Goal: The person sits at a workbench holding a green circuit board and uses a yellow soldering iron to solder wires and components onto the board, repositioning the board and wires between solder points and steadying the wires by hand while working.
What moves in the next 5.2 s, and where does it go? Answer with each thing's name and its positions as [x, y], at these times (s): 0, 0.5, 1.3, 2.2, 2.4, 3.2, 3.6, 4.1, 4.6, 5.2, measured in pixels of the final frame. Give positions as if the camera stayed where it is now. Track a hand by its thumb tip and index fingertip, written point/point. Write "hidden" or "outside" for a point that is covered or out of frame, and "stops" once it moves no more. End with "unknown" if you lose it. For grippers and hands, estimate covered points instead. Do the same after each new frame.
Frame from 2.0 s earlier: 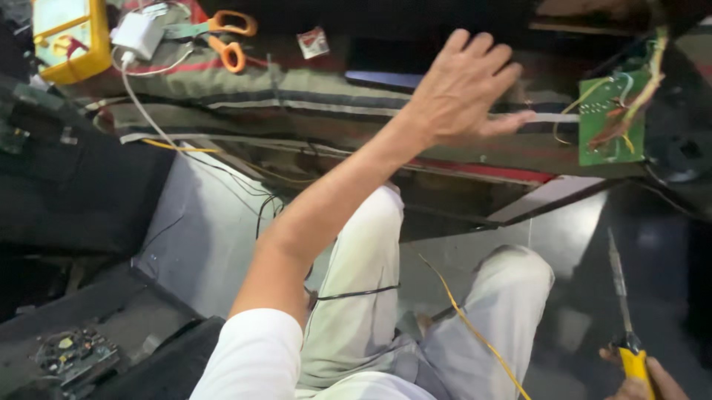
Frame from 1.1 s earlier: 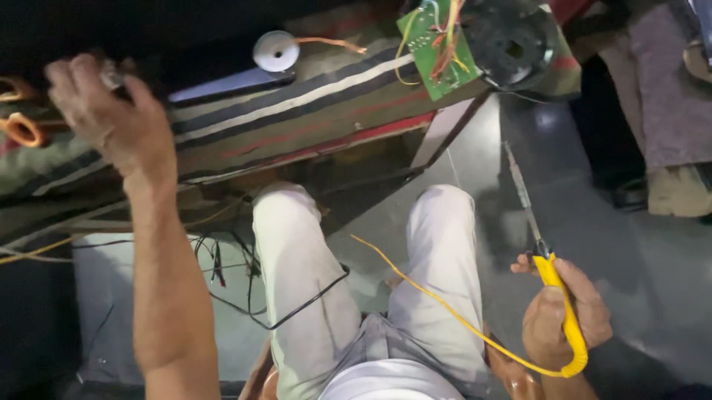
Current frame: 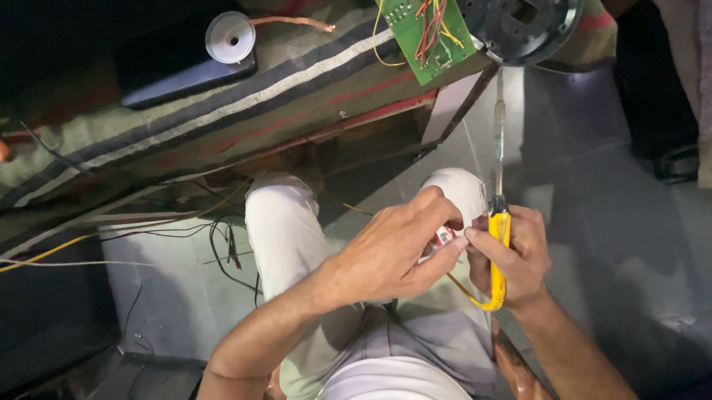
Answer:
yellow soldering iron: [500, 217] [499, 217] [535, 222] [512, 205] [511, 204] [526, 221] [509, 215] [504, 211] stops
small red and white solder box: [443, 237] [442, 237] [380, 110] [392, 76] [398, 75] [404, 110] [402, 93] [403, 94] [408, 94] [410, 96]
green circuit board with wires: [428, 33] [428, 33] [428, 33] [428, 33] [428, 33] [448, 68] [442, 84] stops
left hand: [462, 247]/[455, 226] [458, 251]/[457, 229] [413, 91]/[413, 76] [417, 71]/[418, 59] [413, 73]/[423, 57] [419, 113]/[419, 93] [416, 91]/[427, 73] [418, 87]/[427, 69] stops
right hand: [471, 230]/[470, 236] [470, 226]/[470, 235] [522, 252]/[553, 214] [523, 221]/[527, 202] [523, 218]/[527, 201] [541, 237]/[539, 217] [523, 233]/[526, 211] [513, 228]/[518, 208] [512, 224]/[518, 205] [510, 223]/[516, 202]

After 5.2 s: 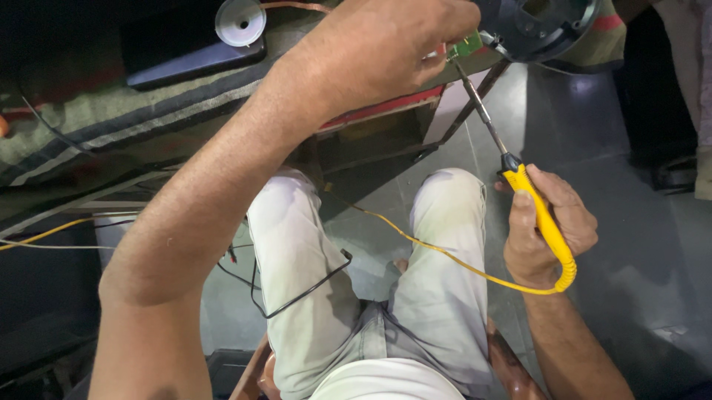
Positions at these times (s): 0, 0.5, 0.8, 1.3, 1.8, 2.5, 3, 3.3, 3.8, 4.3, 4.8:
small red and white solder box: [432, 53] [436, 55] [438, 57] [438, 57] [442, 57] stops
left hand: [439, 47]/[443, 37] [442, 45]/[442, 38] [445, 45]/[445, 37] [446, 45]/[443, 39] [449, 47]/[449, 38] [455, 45]/[454, 37] [453, 47]/[459, 32] [454, 47]/[457, 33] stops

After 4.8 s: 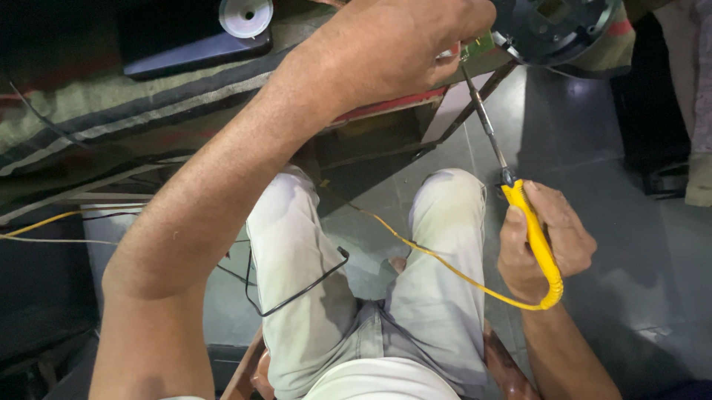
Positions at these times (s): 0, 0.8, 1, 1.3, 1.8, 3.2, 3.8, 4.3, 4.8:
yellow soldering iron: [513, 190] [511, 183] [509, 185] [509, 187] [509, 186] [512, 190] [515, 188] [535, 210] [527, 244]
small red and white solder box: [446, 53] [447, 53] [446, 55] [446, 55] [446, 55] [443, 57] [442, 58] [374, 20] outside
green circuit board with wires: [477, 44] [479, 45] [478, 46] [478, 46] [479, 46] [476, 46] [475, 48] [450, 19] [450, 19]
left hand: [456, 43]/[455, 32] [455, 41]/[455, 32] [457, 40]/[455, 35] [458, 45]/[459, 34] [456, 43]/[457, 34] [451, 48]/[455, 35] [443, 49]/[455, 38] [393, 29]/[394, 14] [311, 4]/outside
right hand: [520, 204]/[530, 185] [519, 198]/[529, 179] [515, 199]/[527, 181] [517, 200]/[527, 183] [515, 200]/[526, 183] [518, 205]/[530, 186] [522, 202]/[532, 185] [544, 224]/[555, 204] [537, 262]/[547, 238]

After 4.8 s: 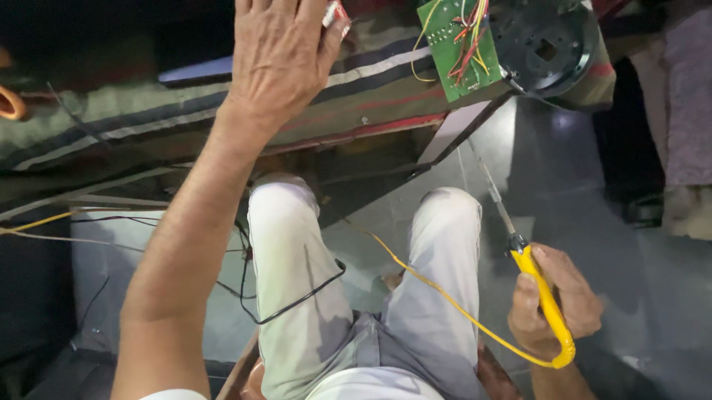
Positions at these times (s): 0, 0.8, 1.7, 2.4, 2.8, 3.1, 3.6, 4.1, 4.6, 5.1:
yellow soldering iron: [523, 256] [532, 245] [435, 209] [67, 258] outside outside outside outside outside [224, 252]
small red and white solder box: [336, 17] [321, 4] stops
black power cord with plug: [304, 298] [304, 298] [276, 298] [133, 228] [136, 229] [50, 239] outside [24, 195] [29, 185] [116, 257]
left hand: [332, 27]/outside [341, 70]/[302, 6] [318, 274]/[314, 272] [86, 344]/[68, 316] [71, 349]/[49, 310] outside outside outside outside outside
right hand: [533, 273]/[542, 251] [523, 233]/[531, 208] [448, 236]/[451, 195] [98, 293]/[71, 263] [24, 267]/outside outside outside outside outside [223, 279]/[195, 278]

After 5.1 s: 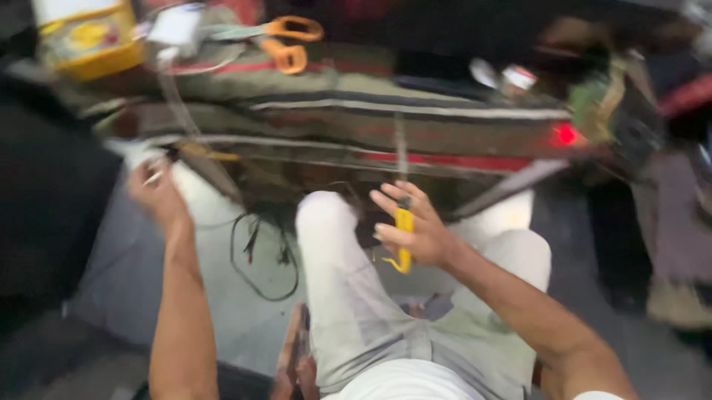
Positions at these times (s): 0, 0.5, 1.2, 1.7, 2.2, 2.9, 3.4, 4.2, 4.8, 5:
yellow soldering iron: [404, 213] [609, 293] [685, 237] [703, 198] [671, 190] [635, 171] [640, 176] [639, 176] [633, 175] [632, 174]
green circuit board with wires: [597, 108] [597, 108] [597, 108] [597, 108] [597, 108] [590, 111] [589, 110] [592, 123] [590, 124] [592, 90]
left hand: [157, 132]/[138, 133] [351, 191]/[358, 184] [519, 176]/[526, 173] [542, 118]/[544, 115] [577, 128]/[581, 120] [569, 111]/[571, 108] [572, 111]/[573, 109] [590, 128]/[592, 123] [583, 130]/[586, 125] [580, 130]/[580, 128]
right hand: [385, 236]/[381, 225] [559, 289]/[578, 290] [636, 225]/[652, 224] [655, 186]/[673, 186] [620, 177]/[642, 180] [582, 155]/[607, 160] [584, 159]/[611, 166] [591, 157]/[611, 165] [588, 158]/[606, 165] [585, 156]/[604, 164]

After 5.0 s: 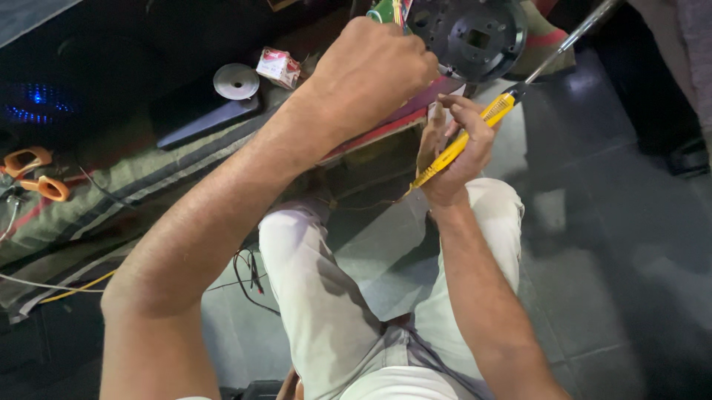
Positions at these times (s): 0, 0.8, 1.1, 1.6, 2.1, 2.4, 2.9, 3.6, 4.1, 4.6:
yellow soldering iron: [504, 103] [505, 101] [504, 97] [499, 100] [496, 99] [496, 98] [497, 100] [519, 73] [518, 67] [518, 87]
green circuit board with wires: [389, 16] [429, 73] [427, 75] [423, 78] [425, 75] stops
left hand: [408, 76]/[408, 73] [425, 69]/[420, 57] [423, 69]/[418, 55] [424, 66]/[427, 51] [426, 65]/[419, 59] [423, 69]/[422, 60] [429, 67]/[424, 60] [435, 62]/[424, 59] [431, 73]/[427, 59] [431, 68]/[429, 64]
right hand: [436, 105]/[456, 111] [414, 105]/[458, 104] [418, 102]/[456, 101] [407, 110]/[454, 104] [405, 107]/[453, 101] [404, 109]/[448, 107] [405, 110]/[452, 105] [434, 81]/[467, 83] [437, 79]/[465, 79] [428, 96]/[473, 91]

